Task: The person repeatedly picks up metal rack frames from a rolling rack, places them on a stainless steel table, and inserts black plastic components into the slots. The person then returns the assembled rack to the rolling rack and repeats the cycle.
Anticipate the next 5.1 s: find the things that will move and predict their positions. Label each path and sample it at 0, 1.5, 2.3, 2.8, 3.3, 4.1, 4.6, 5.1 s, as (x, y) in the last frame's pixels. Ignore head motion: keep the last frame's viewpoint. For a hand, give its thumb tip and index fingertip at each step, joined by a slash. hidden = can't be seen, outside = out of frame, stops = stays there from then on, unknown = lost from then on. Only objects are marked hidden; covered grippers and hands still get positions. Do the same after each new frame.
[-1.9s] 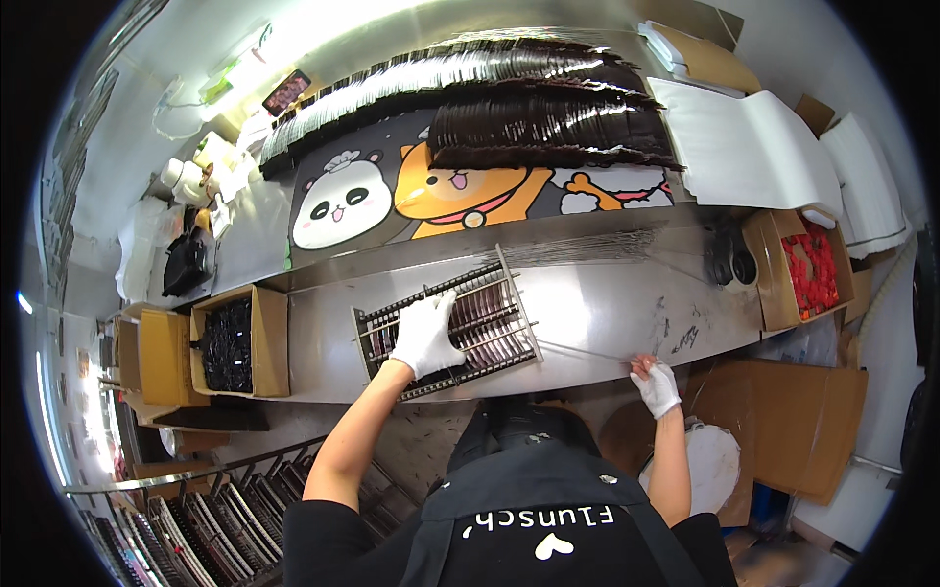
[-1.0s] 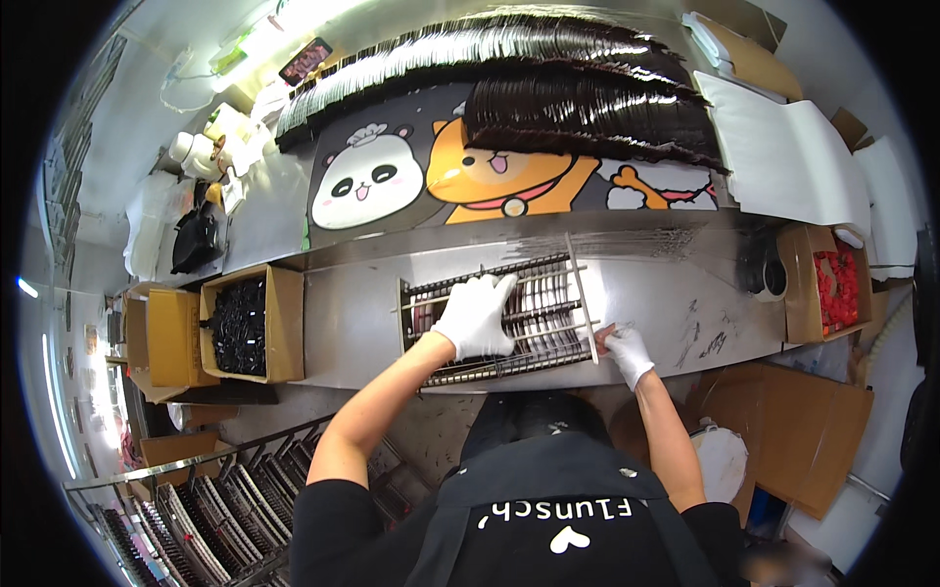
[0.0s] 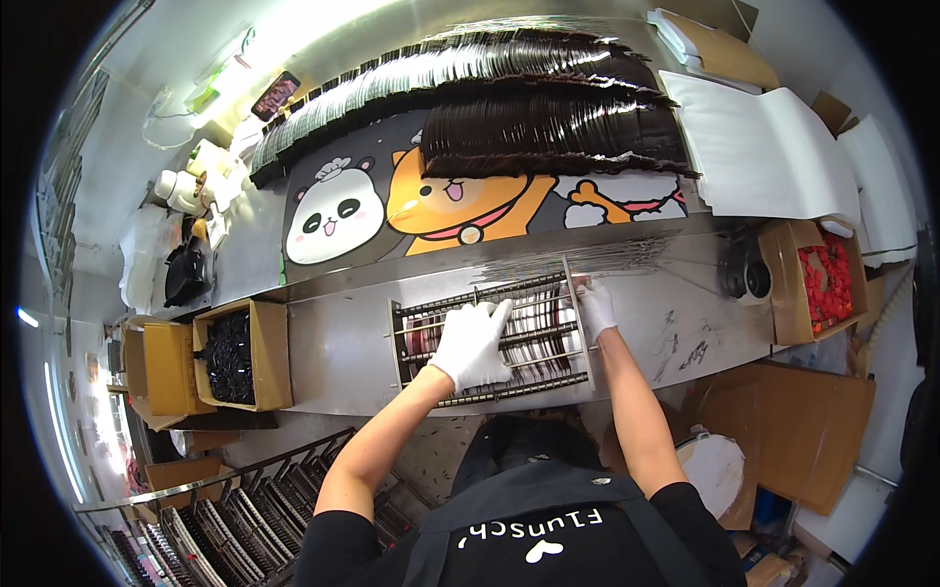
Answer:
metal slotted rack frame: (491, 335) (328, 422) (319, 420) (350, 372) (346, 370) (346, 370) (346, 370) (353, 420)
bunch of dark plastic panels: (517, 333) (526, 333) (526, 333) (526, 333) (524, 335) (410, 233) (413, 147) hidden
single dark red plastic panel: hidden (473, 418) (455, 399) (504, 359) hidden hidden hidden hidden
left hand: (503, 363)/(506, 301) (354, 501)/(308, 385) (340, 466)/(298, 380) (354, 385)/(309, 347) (483, 349)/(452, 333) (423, 246)/(408, 228) (387, 265)/(378, 245) (382, 421)/(373, 415)
right hand: (570, 285)/(568, 284) (485, 446)/(461, 447) (471, 436)/(457, 425) (518, 360)/(505, 372) (597, 319)/(608, 313) (568, 285)/(570, 283) (629, 306)/(627, 305) (686, 265)/(684, 265)

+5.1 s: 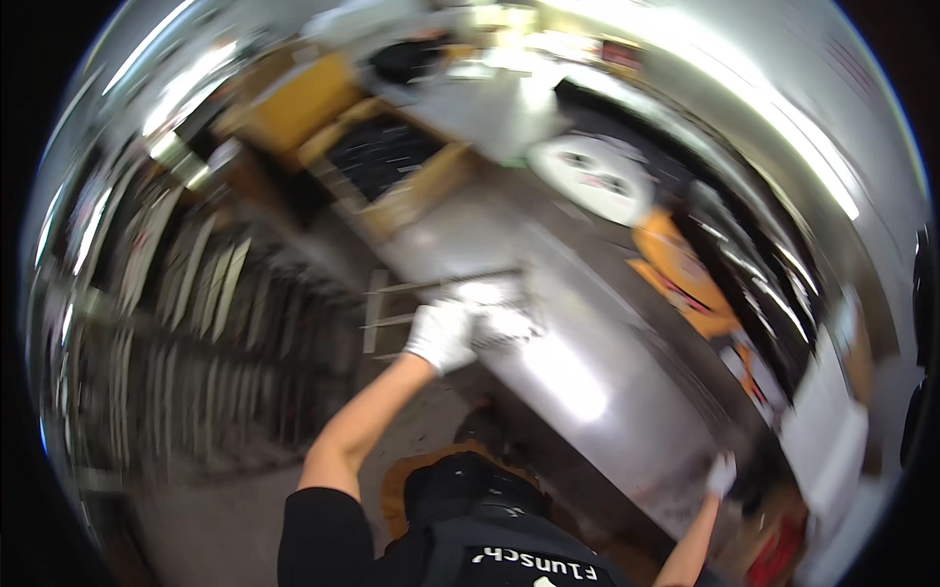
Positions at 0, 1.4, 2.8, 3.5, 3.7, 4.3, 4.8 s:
metal slotted rack frame: hidden (337, 424) (501, 300) (550, 333) (551, 343) (549, 333) (561, 345)
bunch of dark plastic panels: hidden (300, 395) (547, 295) (608, 356) (623, 362) (617, 357) (620, 371)
left hand: (470, 339)/(468, 327) (325, 423)/(304, 409) (520, 350)/(464, 308) (565, 360)/(604, 322) (564, 365)/(603, 339) (568, 363)/(605, 327) (578, 371)/(616, 336)
right hand: (720, 455)/(718, 454) (441, 433)/(444, 432) (643, 500)/(645, 491) (698, 509)/(690, 498) (646, 367)/(640, 365) (625, 519)/(621, 517) (607, 432)/(603, 424)

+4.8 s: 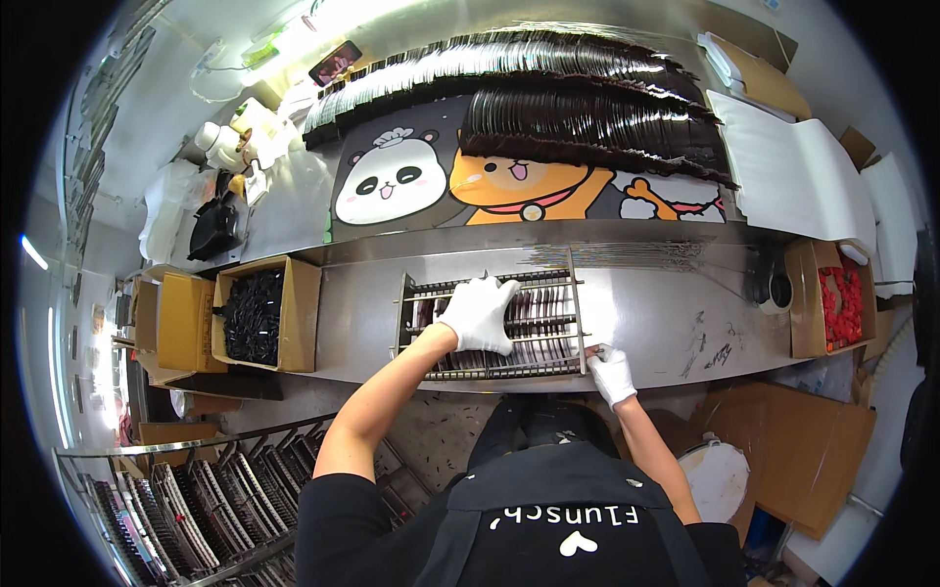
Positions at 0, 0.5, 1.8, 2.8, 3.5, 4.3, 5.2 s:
metal slotted rack frame: (492, 321) (504, 326) (379, 343) (379, 343) (434, 488) (424, 525) hidden
bunch of dark plastic panels: (521, 323) (539, 319) (496, 316) (454, 123) hidden hidden hidden
left hand: (505, 341)/(512, 285) (519, 345)/(532, 285) (514, 329)/(480, 310) (424, 223)/(408, 200) (431, 504)/(403, 491) (407, 502)/(402, 502) (385, 491)/(332, 478)
right hand: (587, 355)/(579, 351) (606, 323)/(599, 322) (525, 329)/(513, 322) (599, 284)/(600, 282) (525, 376)/(525, 379) (483, 470)/(485, 471) (338, 512)/(341, 483)

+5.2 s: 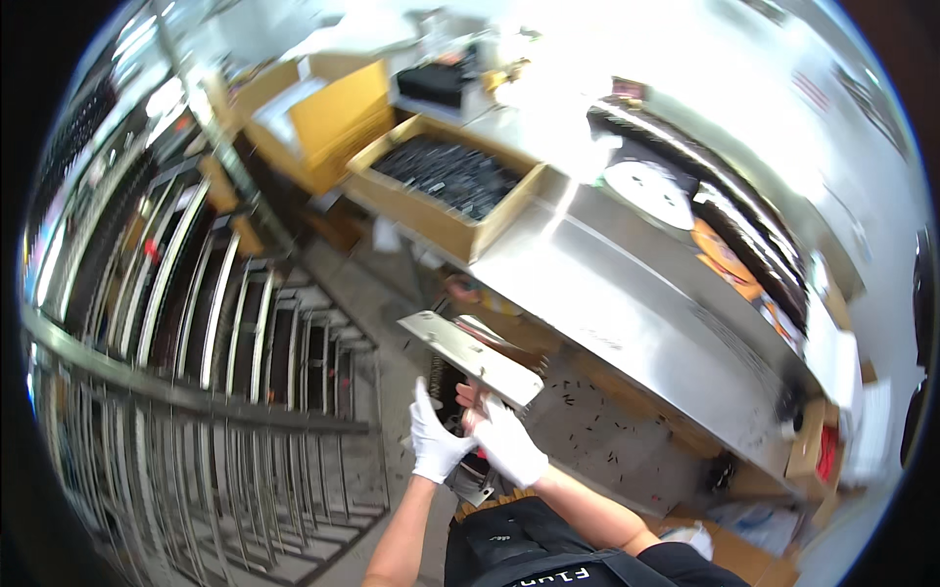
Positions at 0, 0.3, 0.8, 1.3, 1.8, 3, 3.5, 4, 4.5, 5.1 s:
metal slotted rack frame: (470, 404) (549, 400) (668, 352) (684, 313) (673, 324) (677, 329) (682, 330) (689, 334) (674, 282) (572, 227)
bunch of dark plastic panels: (496, 352) (563, 357) (667, 355) (668, 323) (665, 344) (666, 348) (672, 349) (681, 353) stops
left hand: (479, 428)/(418, 380) (549, 401)/(515, 358) (675, 373)/(640, 318) (678, 340)/(672, 285) (675, 346)/(690, 312) (678, 348)/(694, 320) (685, 349)/(699, 315) (696, 351)/(707, 320) (669, 297)/(675, 245) (592, 249)/(560, 211)
right hand: (460, 416)/(463, 386) (590, 442)/(594, 432) (838, 448)/(854, 443) (735, 414)/(727, 408) (764, 443)/(755, 434) (759, 397)/(754, 394) (714, 431)/(710, 427) (707, 359)/(704, 358) (741, 365)/(736, 366) (620, 314)/(636, 287)

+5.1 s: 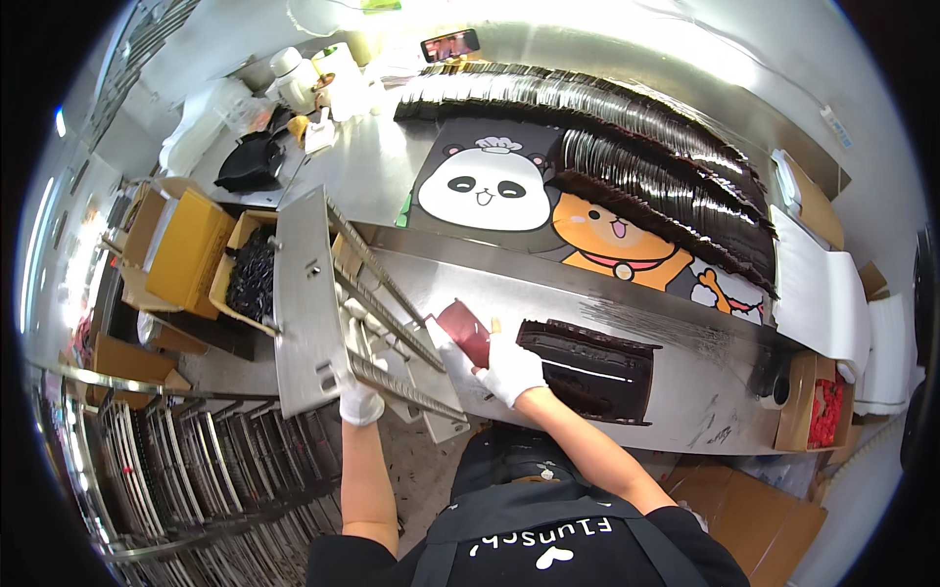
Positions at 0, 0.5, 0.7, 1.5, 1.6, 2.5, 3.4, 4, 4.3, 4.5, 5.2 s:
metal slotted rack frame: (360, 323) (434, 306) (429, 312) (400, 325) (400, 325) (400, 325) (394, 329) (364, 527) (358, 525) (355, 521) (313, 532)
bunch of dark plastic panels: (585, 371) (585, 371) (585, 371) (585, 371) (585, 371) (528, 356) (533, 155) hidden hidden hidden hidden
single dark red plastic panel: (464, 332) (483, 327) (490, 325) (531, 377) (497, 362) hidden hidden hidden hidden hidden hidden
left hand: (368, 359)/(340, 313) (425, 342)/(400, 300) (401, 342)/(406, 304) (456, 339)/(435, 309) (499, 359)/(490, 338) (533, 367)/(523, 343) (451, 348)/(420, 320) (416, 529)/(386, 506) (393, 514)/(380, 513) (396, 512)/(378, 512) outside
right hand: (474, 369)/(496, 323) (478, 381)/(502, 342) (491, 354)/(517, 338) (521, 386)/(538, 366) (498, 399)/(518, 376) (602, 346)/(594, 343) (597, 335)/(591, 334) (483, 433)/(479, 438) (467, 491)/(466, 493) (465, 473)/(464, 474) (204, 357)/(196, 339)

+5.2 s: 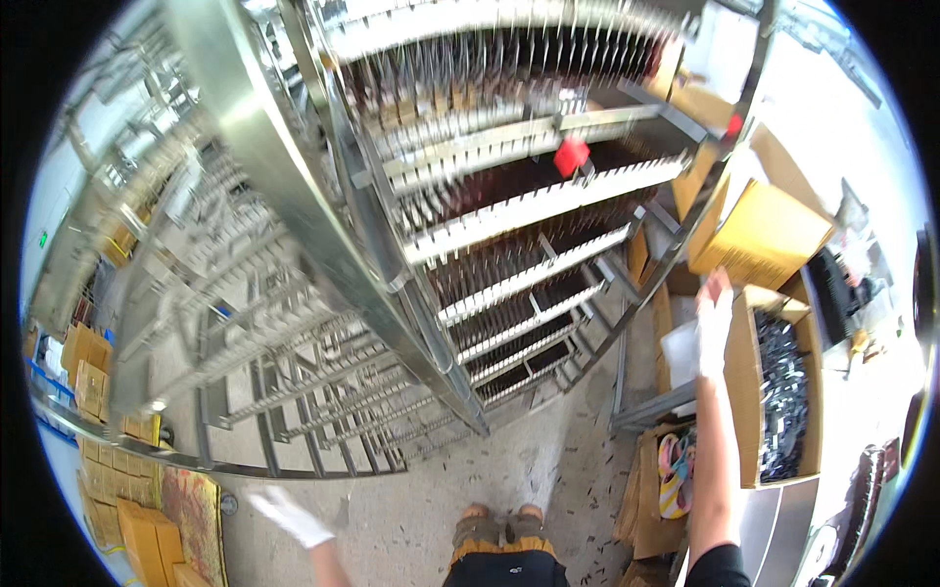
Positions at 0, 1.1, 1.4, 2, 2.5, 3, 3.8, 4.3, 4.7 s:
metal slotted rack frame: hidden outside outside (633, 531) (736, 484) outside outside outside outside
bunch of dark plastic panels: hidden outside outside (644, 570) (784, 483) outside outside outside outside
red clip: hidden hidden hidden (738, 366) (737, 535) outside hidden hidden hidden
left hand: (263, 486)/(243, 486) outside unknown
right hand: (703, 291)/(716, 270) (668, 217)/(662, 216) (826, 265)/(815, 252) (723, 454)/(744, 392) (697, 555)/(714, 528) outside unknown

